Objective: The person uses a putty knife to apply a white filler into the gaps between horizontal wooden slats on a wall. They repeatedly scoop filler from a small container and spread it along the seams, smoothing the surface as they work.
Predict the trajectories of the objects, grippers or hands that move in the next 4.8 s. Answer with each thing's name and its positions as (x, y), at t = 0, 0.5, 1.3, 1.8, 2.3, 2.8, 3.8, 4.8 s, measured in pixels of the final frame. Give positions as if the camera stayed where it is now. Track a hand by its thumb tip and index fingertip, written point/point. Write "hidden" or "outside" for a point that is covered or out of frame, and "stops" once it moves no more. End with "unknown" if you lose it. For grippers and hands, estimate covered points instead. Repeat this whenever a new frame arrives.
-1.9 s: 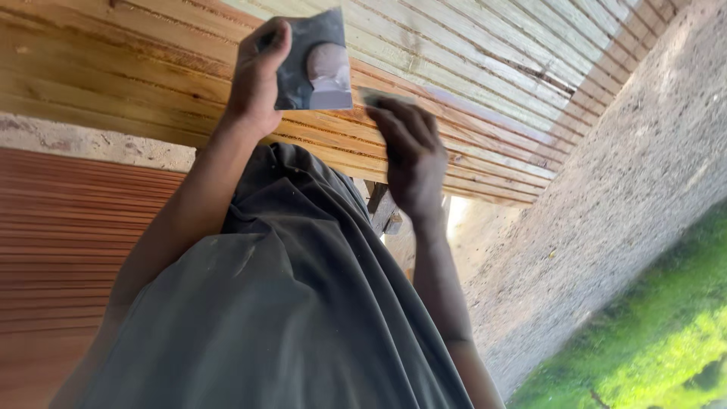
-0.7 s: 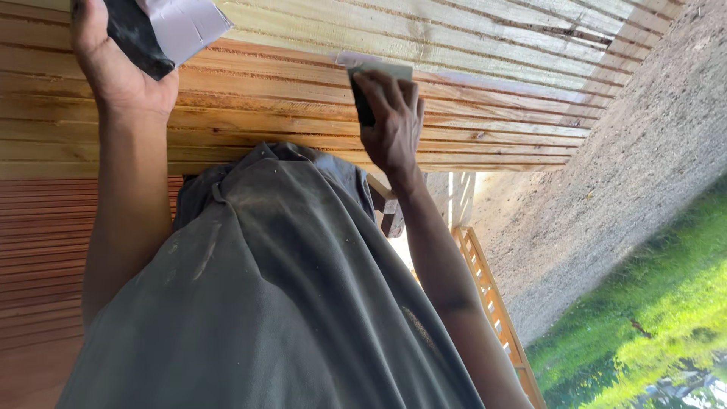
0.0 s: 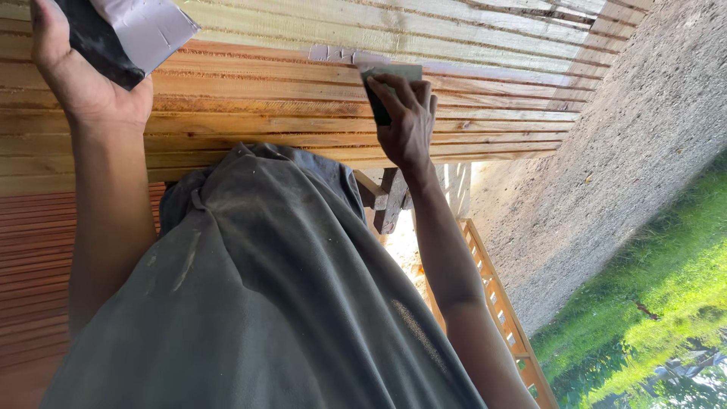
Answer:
wide black filler palette blade: (125, 34) (135, 31) (269, 75) (145, 47) (223, 84) (202, 80) (176, 61) (210, 71)
small metal putty scraper: (390, 89) (405, 92) (467, 77) (264, 47) (297, 155) (341, 47) (339, 29) (402, 43)
left hand: (43, 15)/outside (58, 15)/outside (207, 32)/(249, 29) (63, 17)/(111, 6) (154, 51)/(200, 40) (124, 55)/(165, 44) (95, 42)/(135, 27) (138, 39)/(179, 26)
right hand: (380, 101)/(372, 76) (390, 105)/(390, 80) (459, 82)/(458, 56) (272, 57)/(259, 29) (307, 169)/(293, 149) (352, 59)/(334, 35) (341, 37)/(325, 23) (398, 44)/(385, 29)

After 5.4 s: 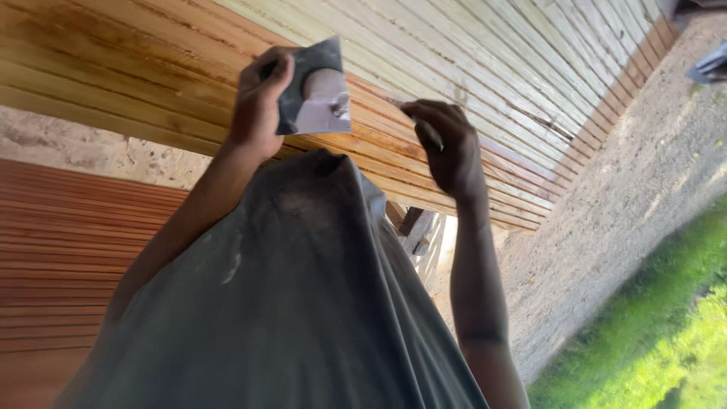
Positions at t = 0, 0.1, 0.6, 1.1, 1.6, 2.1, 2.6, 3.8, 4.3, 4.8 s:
wide black filler palette blade: (311, 89) (318, 89) (288, 36) (183, 47) (156, 33) (156, 21) (151, 23) (243, 93) (152, 44) (68, 1)
small metal putty scraper: (420, 120) (393, 124) (355, 126) (349, 99) (328, 110) (344, 117) (357, 130) (370, 147) (281, 79) (271, 134)
left hand: (284, 56)/(295, 66) (294, 57)/(302, 71) outside outside outside outside outside (197, 36)/(237, 52) outside outside
right hand: (412, 127)/(405, 111) (387, 133)/(382, 118) (361, 138)/(358, 114) (358, 120)/(351, 94) (312, 127)/(314, 91) (333, 133)/(333, 103) (351, 143)/(349, 117) (379, 159)/(372, 137) (287, 93)/(285, 69) (264, 133)/(261, 99)

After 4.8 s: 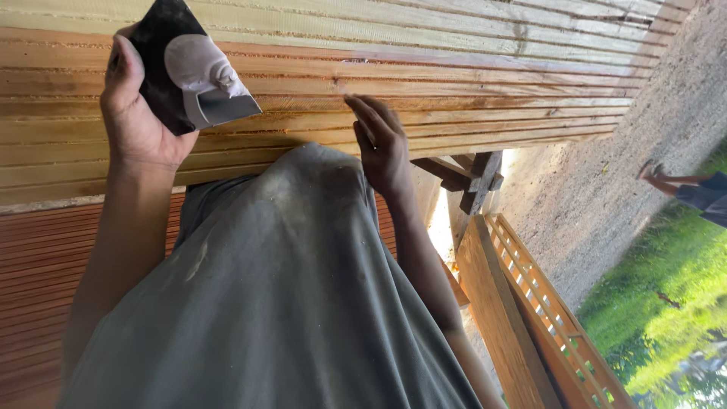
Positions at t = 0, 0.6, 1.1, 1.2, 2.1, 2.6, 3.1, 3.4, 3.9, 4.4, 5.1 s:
wide black filler palette blade: (191, 70) (298, 98) (286, 102) (276, 103) (231, 90) (132, 107) (89, 115) (52, 106) (60, 84) (84, 108) (92, 49)
small metal putty scraper: (361, 123) (356, 126) (383, 62) (383, 61) (371, 49) (321, 46) (285, 60) (284, 65) (281, 71) (250, 97) (175, 45)
left hand: (116, 40)/(155, 34) (256, 76)/(289, 66) (232, 82)/(259, 67) (219, 85)/(246, 66) (164, 72)/(198, 50) (34, 92)/(79, 75) outside/(40, 78) outside outside/(17, 29) (23, 45)/(111, 59) outside/(69, 12)
right hand: (354, 123)/(347, 95) (363, 170)/(349, 139) (395, 70)/(376, 55) (393, 66)/(375, 53) (378, 52)/(356, 44) (330, 45)/(312, 37) (294, 65)/(273, 53) (294, 69)/(273, 56) (285, 64)/(269, 42) (214, 59)/(268, 22) outside/(197, 13)

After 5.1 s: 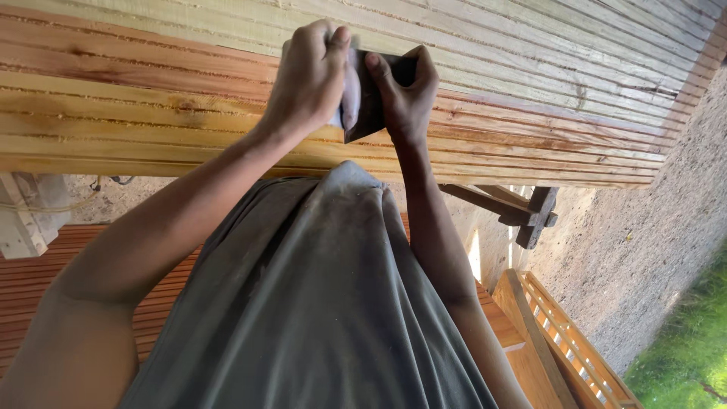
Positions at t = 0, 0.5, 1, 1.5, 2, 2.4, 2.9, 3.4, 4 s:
wide black filler palette blade: (344, 89) (346, 70) (349, 37) (232, 28) (199, 62) (157, 69) (168, 69) (166, 81) (231, 38)
small metal putty scraper: (377, 91) (493, 77) (438, 48) (476, 41) outside outside outside outside outside
right hand: (370, 59)/(393, 72) (525, 116)/(555, 80) (413, 81)/(421, 71) (486, 59)/(491, 28) outside outside outside outside outside

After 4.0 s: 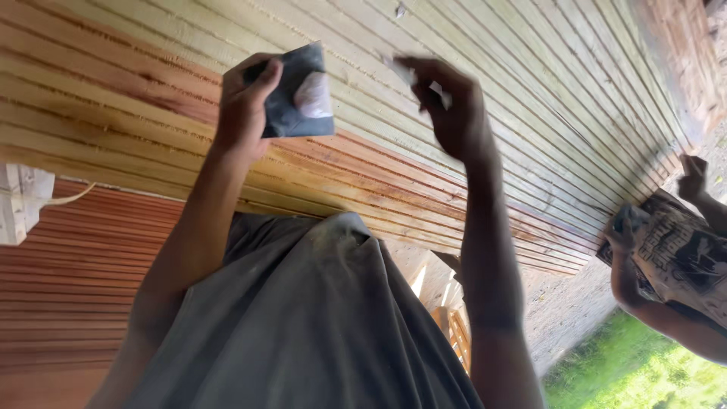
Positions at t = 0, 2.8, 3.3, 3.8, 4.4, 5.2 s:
wide black filler palette blade: (295, 95) (165, 45) hidden hidden (200, 79) (300, 159)
small metal putty scraper: (413, 77) (400, 180) (358, 166) (397, 193) (440, 183) (365, 192)
left hand: (277, 65)/(286, 69) (140, 13)/(157, 7) unknown
right hand: (411, 83)/(401, 64) (383, 185)/(390, 171) (347, 185)/(350, 158) (400, 205)/(398, 185) (436, 184)/(435, 178) (352, 204)/(355, 189)

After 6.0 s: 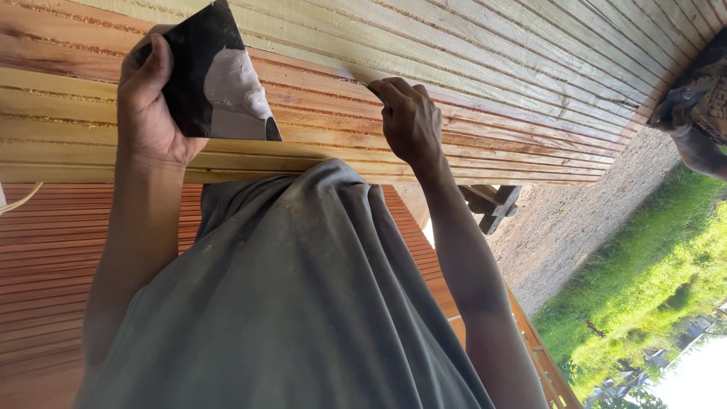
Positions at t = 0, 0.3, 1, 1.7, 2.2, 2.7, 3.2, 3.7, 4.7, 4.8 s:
wide black filler palette blade: (218, 80) (236, 78) (256, 73) (90, 147) (31, 106) outside outside outside outside outside
small metal putty scraper: (377, 93) (357, 83) (307, 136) (367, 133) (306, 105) (255, 56) (274, 86) (299, 93) (335, 105) (339, 106)
left hand: (154, 39)/(194, 44) (190, 43)/(205, 49) (217, 54)/(233, 57) (11, 179)/(4, 120) outside outside outside outside outside outside
right hand: (389, 105)/(371, 85) (371, 91)/(349, 79) (297, 154)/(284, 129) (409, 133)/(385, 109) (306, 124)/(291, 91) (241, 91)/(228, 41) (261, 109)/(249, 68) (280, 115)/(274, 78) (321, 119)/(319, 101) (322, 119)/(321, 102)

